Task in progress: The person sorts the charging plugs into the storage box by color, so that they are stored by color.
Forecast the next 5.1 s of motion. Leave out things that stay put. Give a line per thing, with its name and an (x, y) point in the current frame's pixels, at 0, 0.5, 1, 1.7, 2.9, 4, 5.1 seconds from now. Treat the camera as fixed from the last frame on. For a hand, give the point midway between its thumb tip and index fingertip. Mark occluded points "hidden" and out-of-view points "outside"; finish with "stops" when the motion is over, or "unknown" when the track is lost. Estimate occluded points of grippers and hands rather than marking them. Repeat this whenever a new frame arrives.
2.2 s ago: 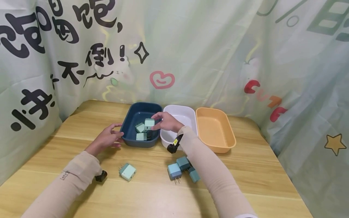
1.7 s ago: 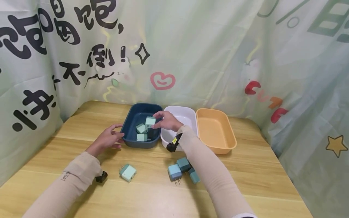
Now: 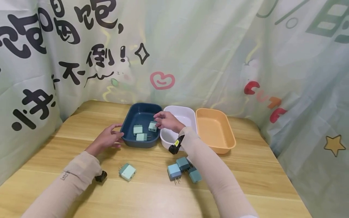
mint green charging plug: (128, 172) (128, 172) (128, 172) (128, 172) (128, 172) (131, 166) (136, 151)
right hand: (157, 119) (157, 124) (151, 137) (140, 162) (131, 172) (135, 166) (140, 152)

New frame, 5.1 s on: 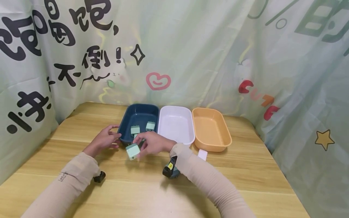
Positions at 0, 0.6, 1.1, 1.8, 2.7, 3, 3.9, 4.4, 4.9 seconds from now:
mint green charging plug: (133, 151) (135, 141) (137, 135) (139, 127) (140, 122) stops
right hand: (138, 152) (139, 141) (141, 135) (143, 127) (144, 122) (144, 121) (148, 119) (154, 121) (161, 122)

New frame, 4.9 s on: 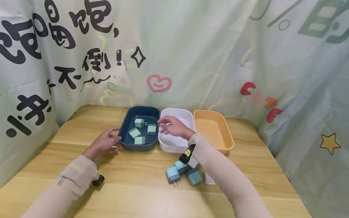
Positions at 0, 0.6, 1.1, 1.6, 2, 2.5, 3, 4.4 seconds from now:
right hand: (162, 125) (175, 136) (187, 151) (194, 162) (198, 170) (201, 177) (200, 177) (200, 174)

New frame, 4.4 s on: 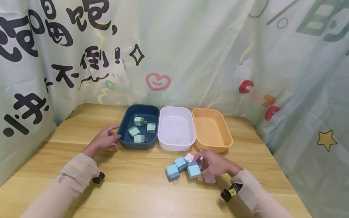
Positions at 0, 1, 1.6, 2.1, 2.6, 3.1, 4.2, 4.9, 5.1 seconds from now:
light blue charging plug: (194, 170) (190, 153) (187, 146) (184, 141) (181, 136) (179, 132) (175, 127) (173, 126) (170, 133)
right hand: (199, 171) (195, 156) (192, 148) (189, 143) (185, 138) (184, 134) (179, 128) stops

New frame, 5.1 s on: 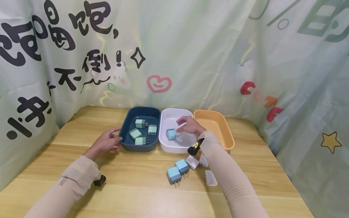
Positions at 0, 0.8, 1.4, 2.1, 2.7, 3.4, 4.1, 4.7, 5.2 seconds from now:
light blue charging plug: (182, 167) (182, 167) (182, 167) (182, 167) (182, 167) (182, 167) (182, 164) (184, 161) (184, 154)
right hand: (179, 128) (184, 127) (187, 136) (187, 159) (187, 166) (186, 168) (185, 166) (187, 163) (187, 156)

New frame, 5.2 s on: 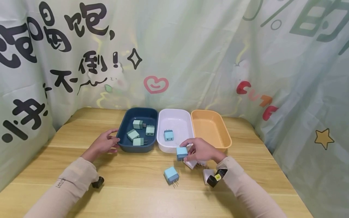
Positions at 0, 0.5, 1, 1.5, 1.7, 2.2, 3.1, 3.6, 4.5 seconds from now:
light blue charging plug: (182, 154) (181, 149) (180, 142) (180, 137) (180, 135) (179, 132) (176, 129) (175, 126) (172, 124)
right hand: (185, 155) (185, 149) (183, 143) (182, 138) (182, 136) (181, 133) (179, 129) (178, 127) (175, 123)

